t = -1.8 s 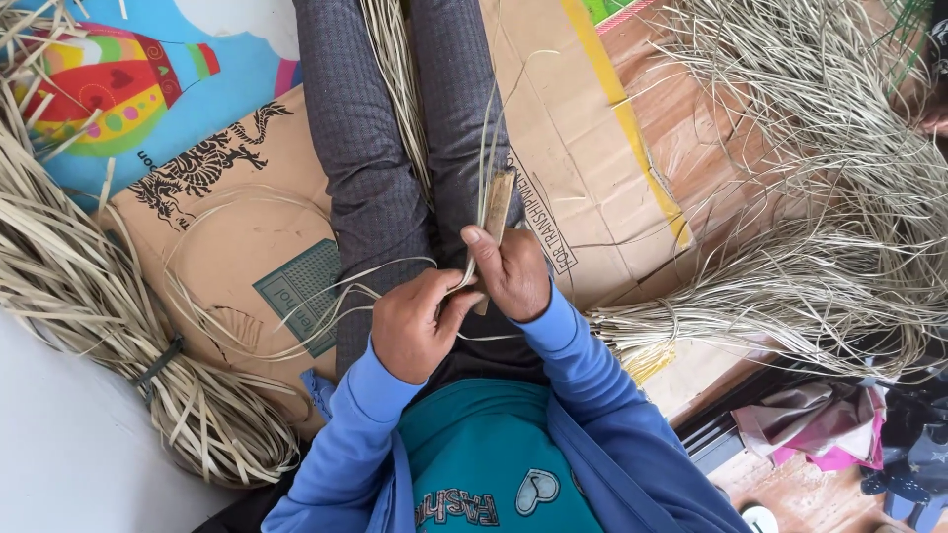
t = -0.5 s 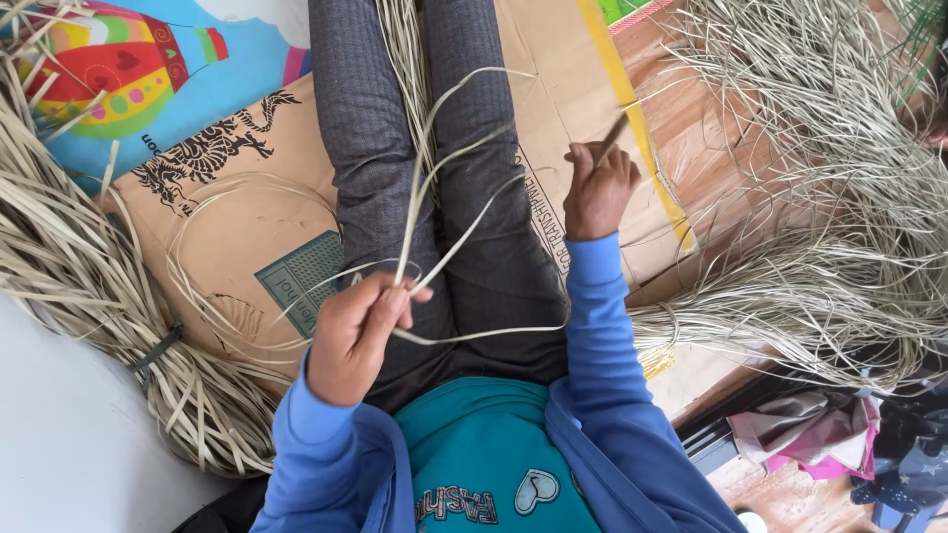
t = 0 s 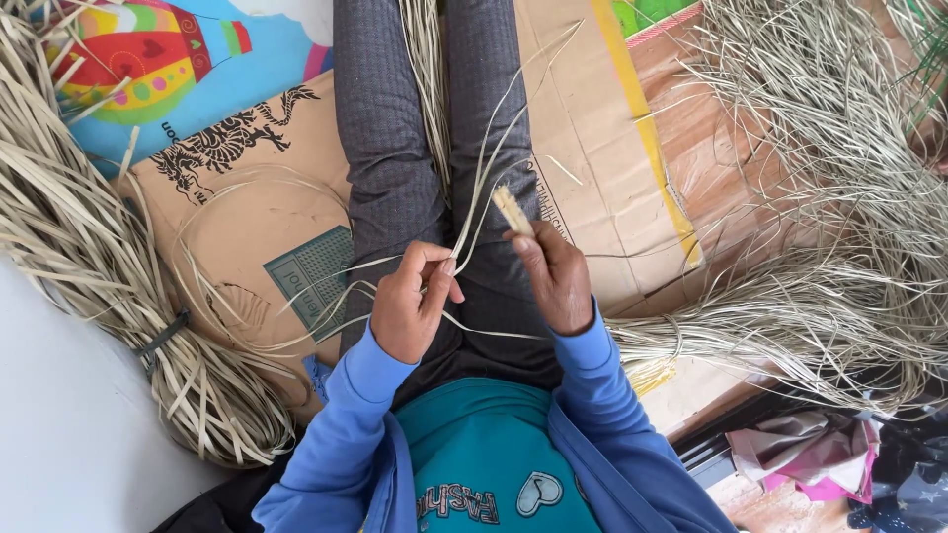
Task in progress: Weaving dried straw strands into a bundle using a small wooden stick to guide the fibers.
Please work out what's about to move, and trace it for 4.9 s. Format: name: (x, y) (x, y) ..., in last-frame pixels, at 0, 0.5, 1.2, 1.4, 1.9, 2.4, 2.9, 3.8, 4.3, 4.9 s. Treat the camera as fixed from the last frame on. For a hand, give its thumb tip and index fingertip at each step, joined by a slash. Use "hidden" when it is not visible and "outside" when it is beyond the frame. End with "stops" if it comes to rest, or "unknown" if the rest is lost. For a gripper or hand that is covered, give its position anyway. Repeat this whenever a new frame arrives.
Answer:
small wooden stick: (518, 222) (480, 253) (492, 252) (564, 238) (471, 239) (474, 239) (472, 248) (490, 237) (468, 253) (526, 256)
few loose straw strands: (452, 264) (458, 261) (452, 265) (403, 239) (469, 273) (473, 266) (470, 266) (467, 274) (468, 276) (422, 255)
left hand: (446, 262)/(451, 259) (454, 265)/(451, 259) (446, 266)/(446, 272) (392, 238)/(399, 244) (468, 270)/(474, 284) (469, 264)/(467, 278) (468, 260)/(468, 271) (459, 274)/(464, 290) (465, 265)/(464, 290) (417, 244)/(415, 262)
right hand: (520, 238)/(509, 236) (497, 264)/(494, 276) (512, 251)/(515, 297) (582, 240)/(575, 283) (475, 254)/(465, 264) (485, 245)/(469, 270) (492, 252)/(491, 293) (498, 247)/(481, 272) (473, 263)/(469, 283) (545, 251)/(548, 300)

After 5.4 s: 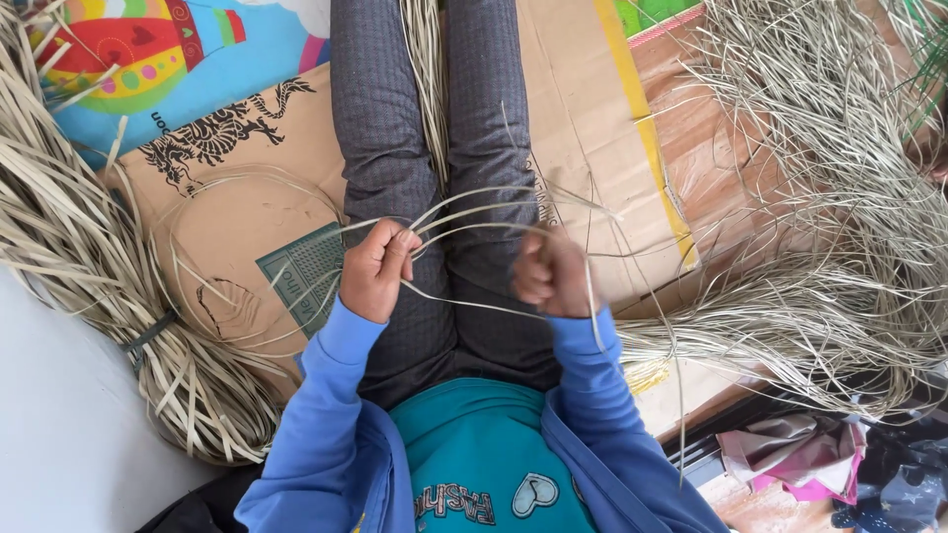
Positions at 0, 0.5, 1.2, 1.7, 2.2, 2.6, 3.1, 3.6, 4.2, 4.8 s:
small wooden stick: (545, 240) (440, 298) (490, 258) (655, 231) (727, 244) (472, 266) (462, 238) (470, 234) (502, 246) (469, 209)
few loose straw strands: (416, 237) (390, 212) (445, 262) (385, 244) (408, 244) (421, 241) (436, 245) (451, 253) (426, 245) (476, 231)
left hand: (407, 231)/(418, 248) (383, 213)/(401, 221) (445, 256)/(446, 264) (387, 238)/(398, 225) (418, 256)/(423, 231) (432, 249)/(432, 225) (450, 259)/(441, 241) (461, 264)/(454, 258) (417, 245)/(424, 246) (463, 248)/(466, 234)
right hand: (540, 236)/(534, 245) (450, 318)/(460, 298) (500, 275)/(476, 277) (637, 247)/(661, 228) (734, 238)/(708, 229) (493, 277)/(489, 279) (465, 257)/(464, 275) (477, 247)/(475, 273) (524, 253)/(529, 295) (479, 258)/(470, 260)

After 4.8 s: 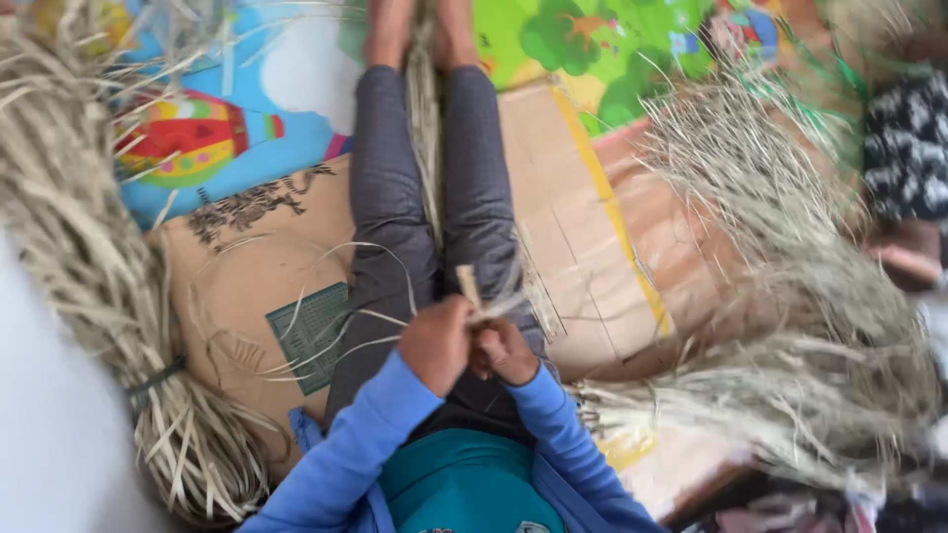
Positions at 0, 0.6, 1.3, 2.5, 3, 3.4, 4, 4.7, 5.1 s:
small wooden stick: (471, 293) (527, 263) (523, 273) (483, 271) (487, 267) (490, 258) (488, 259) (494, 256) (497, 260)
few loose straw strands: (477, 311) (482, 288) (491, 312) (464, 328) (470, 319) (474, 308) (478, 304) (516, 273) (512, 283)
straw bundle with dark green tie: (111, 326) (111, 326) (81, 273) (468, 89) (405, 60) outside (479, 81) (493, 107) (454, 71)
left hand: (465, 324)/(468, 311) (268, 257)/(248, 238) (197, 364)/(180, 373) (428, 138)/(421, 145) (435, 70)/(444, 55) outside (516, 78)/(522, 81) (501, 177)/(502, 64) (396, 102)/(408, 59)
right hand: (480, 335)/(472, 340) (542, 242)/(517, 263) (534, 262)/(516, 286) (496, 279)/(480, 302) (498, 273)/(482, 293) (502, 267)/(484, 286) (501, 265)/(483, 288) (505, 263)/(488, 279) (508, 270)/(488, 289)

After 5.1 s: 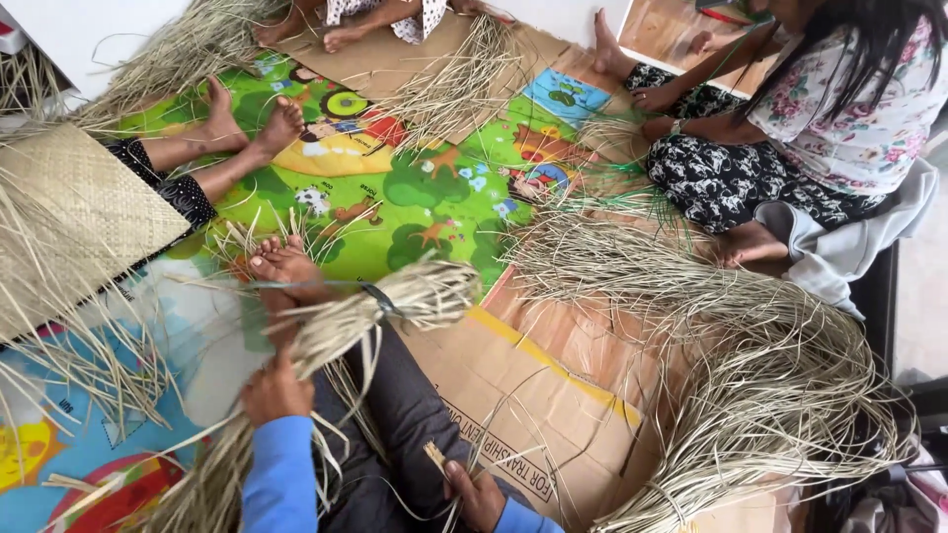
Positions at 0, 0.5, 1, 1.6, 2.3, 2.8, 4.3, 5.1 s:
small wooden stick: (440, 462) (434, 467) (429, 474) (433, 462) (404, 504) (415, 465) (406, 494) (403, 505)
few loose straw strands: (465, 474) (463, 470) (460, 468) (462, 463) (416, 525) outside (402, 523) (407, 528)
straw bundle with dark green tie: (326, 338) hidden hidden (389, 160) stops
right hand: (454, 464)/(448, 494) (448, 468)/(444, 494) (443, 477)/(438, 496) (447, 465)/(440, 490) (419, 504)/(413, 521) (433, 464)/(419, 508) (421, 517)/(421, 523) (416, 518)/outside

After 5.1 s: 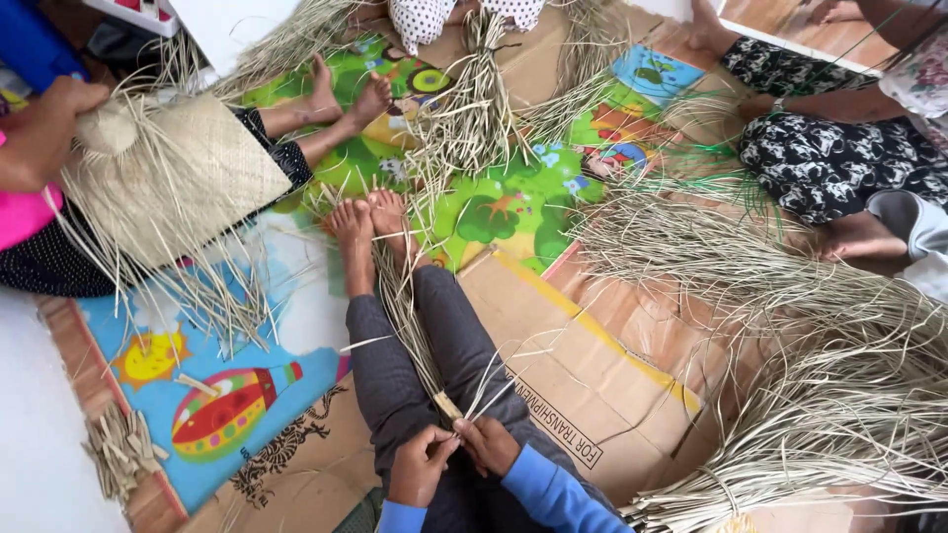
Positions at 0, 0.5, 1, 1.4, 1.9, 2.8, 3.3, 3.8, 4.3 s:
small wooden stick: (450, 412) (450, 410) (450, 414) (455, 407) (470, 431) (475, 406) (541, 305) (632, 331) (516, 447)
few loose straw strands: (452, 429) (454, 426) (452, 430) (454, 427) (387, 414) (462, 439) (424, 480) (370, 493) (486, 468)
left hand: (454, 446)/(451, 446) (450, 445)/(453, 439) (448, 441)/(450, 442) (454, 442)/(459, 443) (399, 422)/(403, 423) (466, 451)/(459, 454) (437, 496)/(438, 501) (368, 525)/(371, 525) (493, 481)/(486, 488)
right hand: (460, 424)/(463, 444) (458, 425)/(455, 438) (460, 425)/(456, 440) (464, 422)/(457, 430) (478, 455)/(481, 455) (464, 414)/(473, 403) (535, 308)/(554, 328) (626, 316)/(620, 345) (500, 441)/(502, 462)

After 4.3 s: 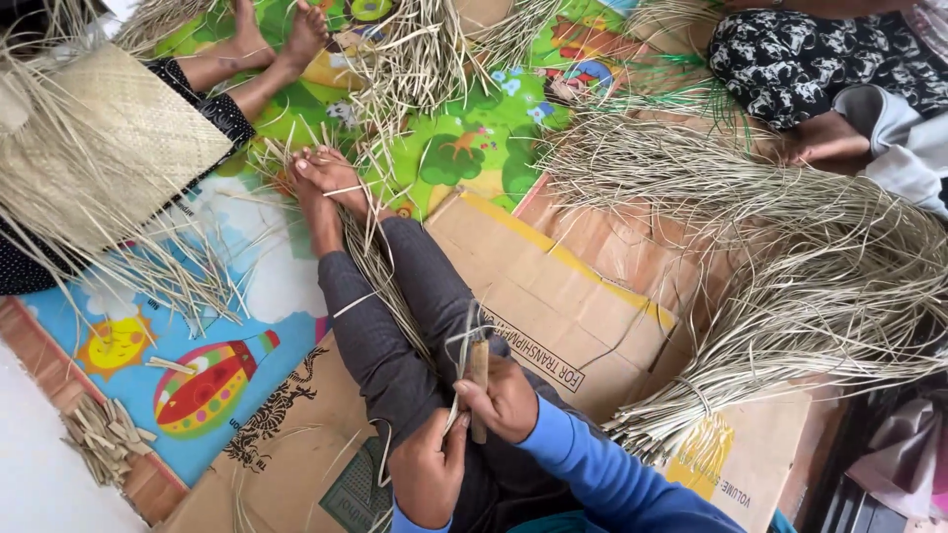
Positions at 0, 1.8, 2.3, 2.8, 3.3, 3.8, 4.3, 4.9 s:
small wooden stick: (478, 388) (471, 406) (440, 395) (462, 412) (444, 392) (535, 293) (582, 311) (473, 411)
few loose straw strands: (453, 412) (467, 442) (422, 443) (444, 434) (449, 435) outside (426, 460) (452, 437)
right hand: (462, 385)/(467, 403) (464, 418)/(465, 428) (435, 416)/(451, 413) (439, 420)/(458, 415) (434, 400)/(457, 406) (523, 293)/(540, 321) (572, 301)/(551, 317) (446, 419)/(446, 424)

